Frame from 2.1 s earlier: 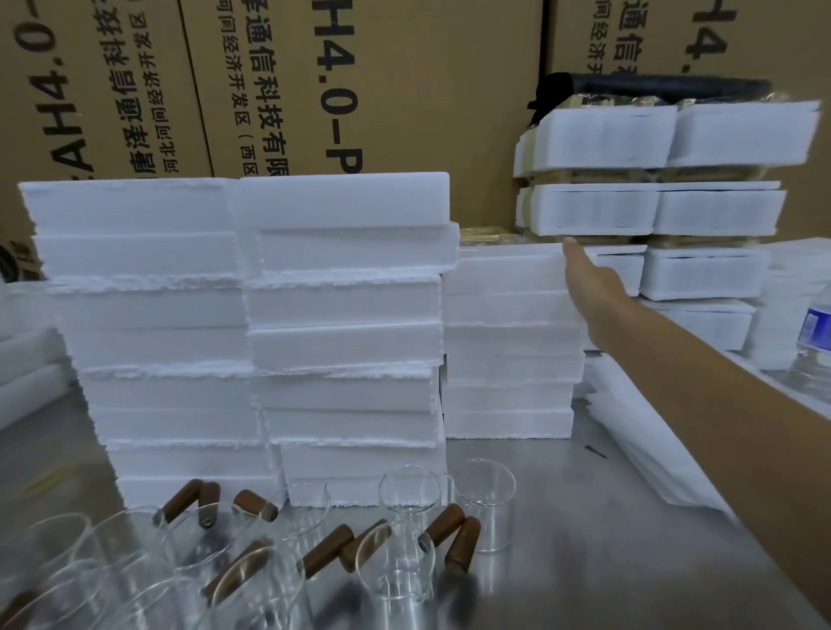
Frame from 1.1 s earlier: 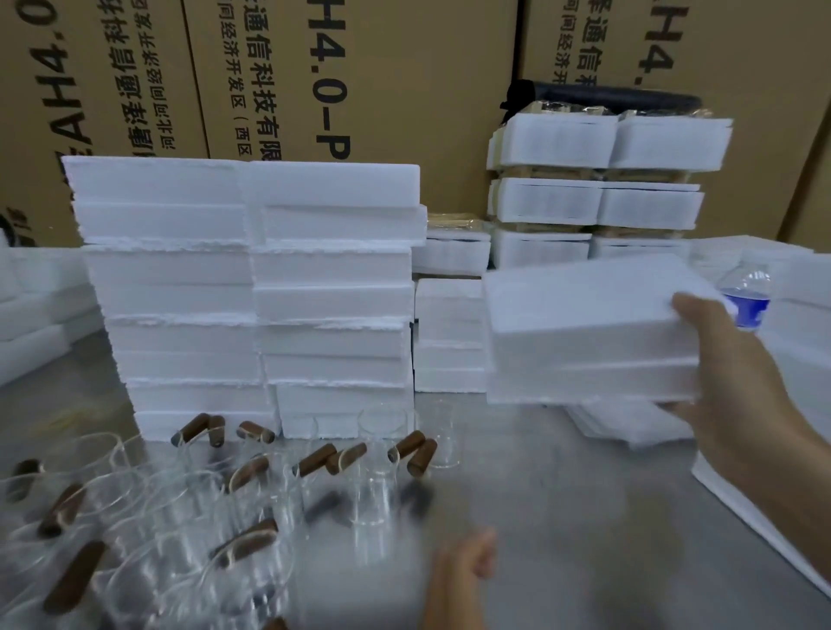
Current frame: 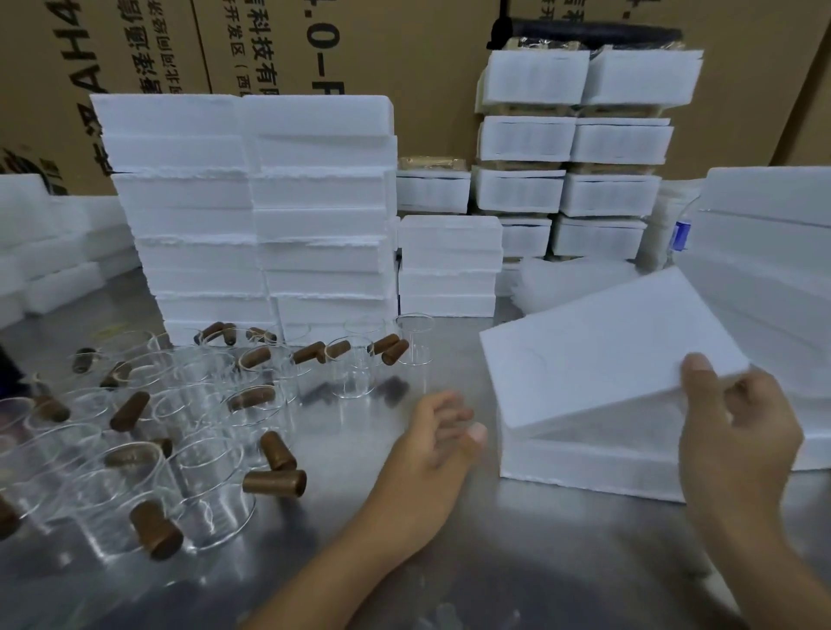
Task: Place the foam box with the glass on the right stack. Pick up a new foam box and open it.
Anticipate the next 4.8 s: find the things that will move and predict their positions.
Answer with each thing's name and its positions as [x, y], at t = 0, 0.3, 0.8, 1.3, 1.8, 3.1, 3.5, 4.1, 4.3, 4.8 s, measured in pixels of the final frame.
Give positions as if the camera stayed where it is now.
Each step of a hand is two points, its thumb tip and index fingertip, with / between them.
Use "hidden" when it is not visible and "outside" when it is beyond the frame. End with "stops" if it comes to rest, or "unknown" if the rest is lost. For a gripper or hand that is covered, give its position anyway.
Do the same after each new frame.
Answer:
white foam box half: [610, 353] [514, 338] [418, 411] [434, 426] stops
glass cup with wooden handle: [212, 491] [212, 491] [212, 491] [212, 491] [229, 495] [389, 377] [386, 374] [382, 369] [342, 335] [342, 336]
bubble wrap bag: hidden hidden hidden hidden hidden [571, 286] [577, 291] [521, 263] [479, 339] [400, 498]
left hand: [479, 428]/[463, 392] [410, 401]/[410, 378] [284, 416]/[285, 389] [317, 486]/[342, 479] [242, 479]/[258, 473] [391, 373]/[387, 330] unknown
right hand: [696, 351]/[697, 354] [550, 356]/[604, 292] [330, 438]/[334, 357] [311, 478]/[295, 464] [280, 482]/[282, 476] [559, 286]/[555, 280] [575, 302]/[583, 301] [526, 269]/[522, 280] [450, 377]/[462, 393] [423, 421]/[438, 383]

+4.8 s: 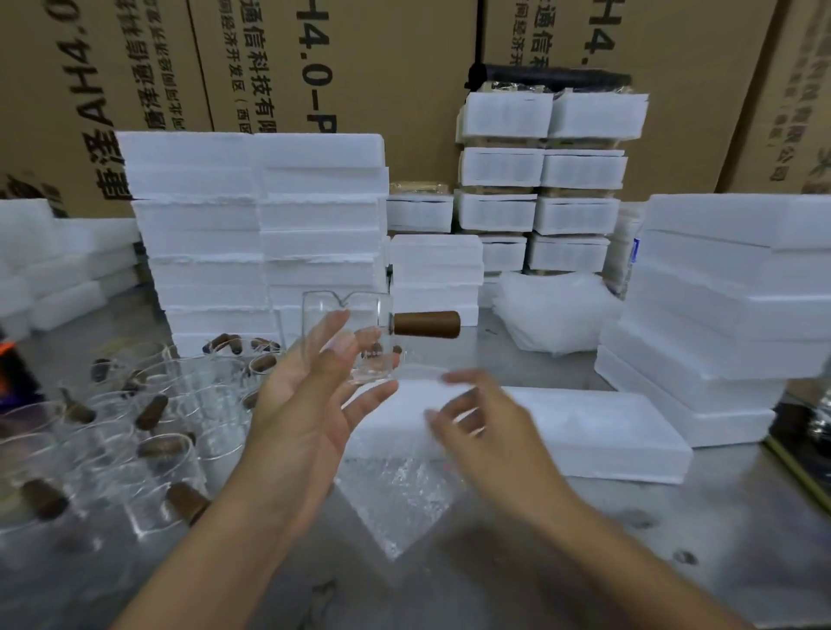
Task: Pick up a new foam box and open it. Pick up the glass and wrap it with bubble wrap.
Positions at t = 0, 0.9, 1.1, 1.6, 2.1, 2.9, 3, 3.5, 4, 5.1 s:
glass cup with wooden handle: [348, 338] [521, 303] [512, 315] [507, 322] [503, 325] [490, 346] [497, 346] [493, 352] [476, 375] [470, 375]
bubble wrap bag: [403, 468] [382, 443] [387, 453] [407, 468] [399, 452] [410, 362] [412, 361] [438, 400] [456, 356] [505, 394]
left hand: [368, 345]/[358, 306] [487, 383]/[467, 362] [461, 387]/[436, 381] [486, 393]/[467, 391] [455, 374]/[462, 383] [463, 360]/[463, 367] [458, 358]/[457, 366] [475, 349]/[480, 350] [543, 367]/[573, 367] [477, 343]/[493, 344]
right hand: [419, 404]/[431, 373] [536, 335]/[523, 335] [529, 347]/[520, 346] [526, 355]/[520, 354] [523, 355]/[516, 359] [514, 376]/[501, 386] [519, 371]/[507, 383] [510, 378]/[499, 393] [533, 444]/[513, 413] [515, 381]/[501, 392]

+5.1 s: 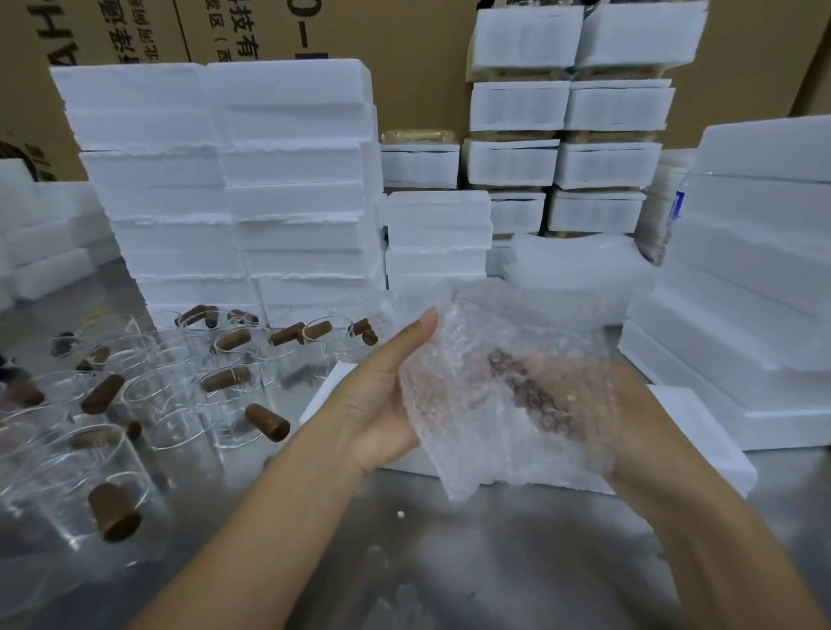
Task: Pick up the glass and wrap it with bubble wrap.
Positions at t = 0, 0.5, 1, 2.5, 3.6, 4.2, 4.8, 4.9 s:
glass cup with wooden handle: [461, 357] [391, 319] [358, 317] [386, 328] [427, 355] [416, 351] [428, 365] [421, 364]
bubble wrap bag: [500, 383] [439, 328] [410, 297] [422, 247] [454, 309] [434, 332] [435, 363] [429, 362]
left hand: [457, 322]/[485, 321] [359, 295]/[402, 279] [333, 295]/[384, 290] [354, 288]/[365, 285] [464, 381]/[448, 312] [445, 350]/[431, 301] [467, 390]/[447, 333] [464, 383]/[431, 304]
right hand: [511, 370]/[493, 382] [486, 346]/[493, 325] [482, 165]/[468, 196] [462, 303]/[444, 316] [444, 330]/[449, 346] [559, 269]/[460, 314] [465, 323]/[446, 308] [452, 334]/[428, 337]

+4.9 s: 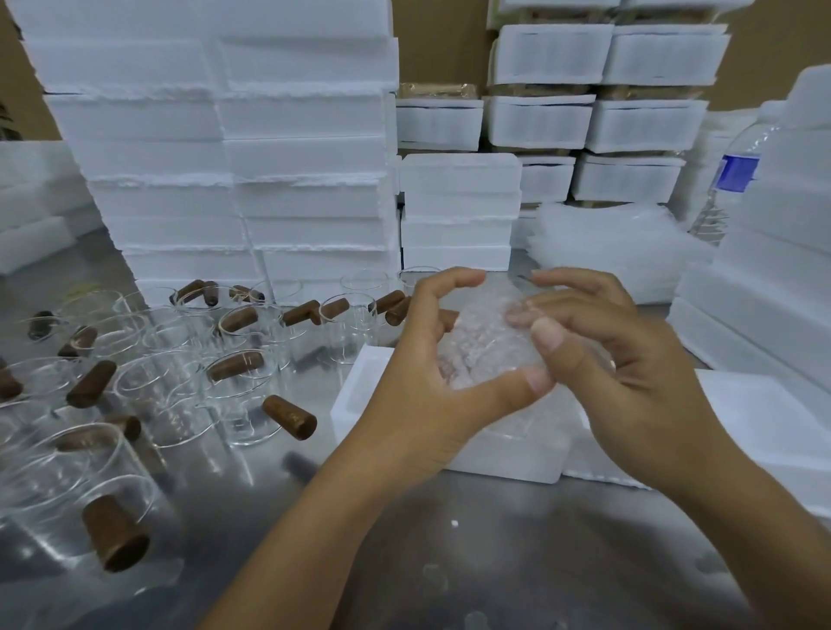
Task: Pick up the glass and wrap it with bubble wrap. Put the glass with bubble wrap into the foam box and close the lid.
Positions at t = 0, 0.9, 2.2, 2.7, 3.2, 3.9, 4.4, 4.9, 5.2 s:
white foam box half: [740, 435] [740, 435] [740, 435] [740, 435] [740, 435] [699, 435] [789, 276] [570, 404] [534, 400]
glass cup with wooden handle: [493, 353] [473, 357] [432, 365] [425, 376] [412, 371] [414, 379] [459, 390] hidden hidden
bubble wrap bag: [504, 351] [487, 359] [448, 365] [442, 376] [432, 372] [443, 381] [485, 395] hidden hidden
left hand: [548, 376]/[500, 278] [532, 360]/[484, 334] [408, 319]/[425, 309] [402, 314]/[406, 329] [373, 338]/[395, 331] [393, 318]/[414, 327] [407, 307]/[442, 316] [365, 279]/[415, 288] [433, 332]/[445, 295]
right hand: [540, 316]/[506, 321] [555, 302]/[507, 332] [464, 366]/[480, 369] [457, 369]/[458, 377] [470, 367]/[470, 349] [667, 494]/[667, 433] [796, 271]/[811, 155] [541, 333]/[527, 358] [500, 325]/[513, 365]

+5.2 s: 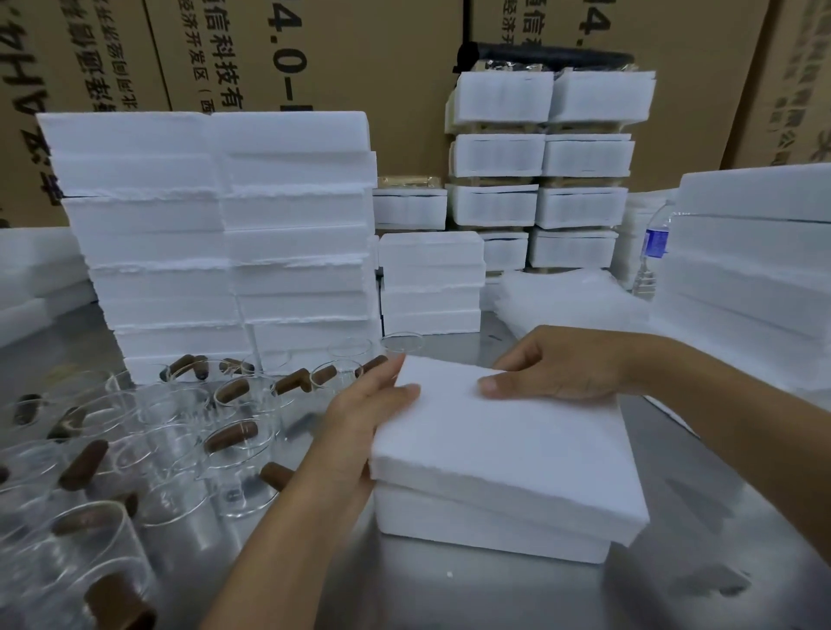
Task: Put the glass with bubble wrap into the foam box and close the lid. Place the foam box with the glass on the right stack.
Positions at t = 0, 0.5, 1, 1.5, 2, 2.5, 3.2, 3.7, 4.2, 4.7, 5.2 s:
white foam box half: [491, 522] [493, 518] [498, 516] [492, 520] [494, 523] [485, 520] [583, 273] outside outside [823, 146] [814, 149]
white foam box half: [506, 442] [507, 451] [497, 447] [491, 445] [484, 443] [481, 440] [578, 192] outside outside outside [827, 78]
left hand: [420, 392]/[427, 359] [421, 401]/[419, 370] [419, 404]/[404, 361] [418, 407]/[422, 389] [413, 407]/[408, 394] [401, 397]/[407, 404] [334, 419]/[376, 414] [377, 436]/[396, 431] [386, 439]/[402, 435] [384, 442]/[403, 443] [383, 443]/[403, 442]
right hand: [476, 382]/[490, 417] [579, 451]/[535, 430] [601, 433]/[568, 410] [560, 422]/[536, 405] [574, 468]/[563, 385] [547, 529]/[551, 397] [659, 319]/[754, 149] outside [828, 93]/outside [820, 101]/outside [818, 109]/outside

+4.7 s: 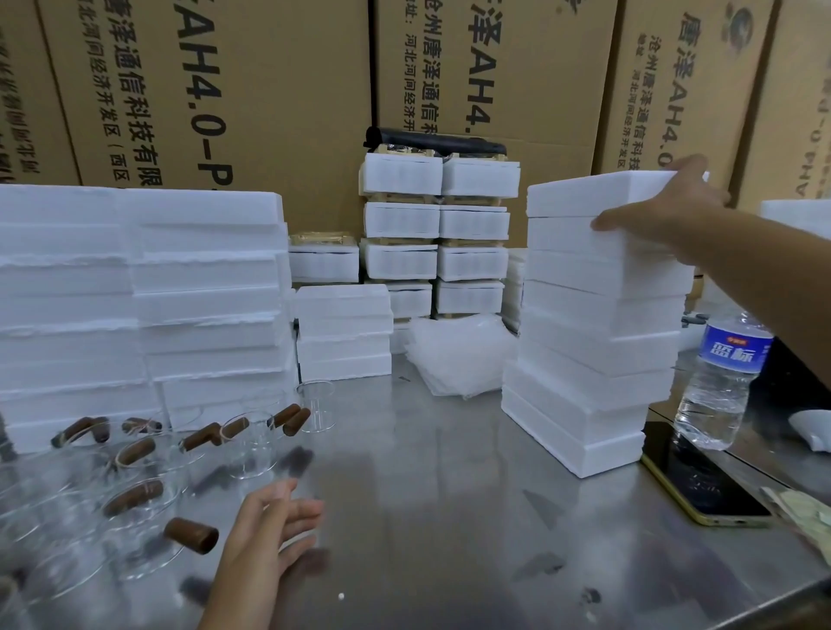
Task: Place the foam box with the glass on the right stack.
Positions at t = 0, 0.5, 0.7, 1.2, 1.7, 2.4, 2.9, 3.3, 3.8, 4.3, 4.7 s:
white foam box half: [604, 239] [602, 240] [588, 234] stops
white foam box half: [604, 195] [601, 195] [582, 195] stops
white foam box half: [343, 301] [343, 301] [343, 301] [343, 301] [343, 301] hidden hidden [392, 419] [385, 422] [393, 416] [414, 396]
white foam box half: [344, 327] [344, 327] [344, 327] [344, 327] [344, 327] hidden hidden [398, 466] [391, 475] [399, 472] [423, 466]
left hand: [287, 485]/[303, 484] [286, 487]/[303, 483] [285, 485]/[302, 483] [352, 498]/[363, 496] unknown
right hand: [588, 215]/[672, 167] [588, 220]/[683, 162] [579, 198]/[680, 117] [321, 347]/[321, 296] unknown

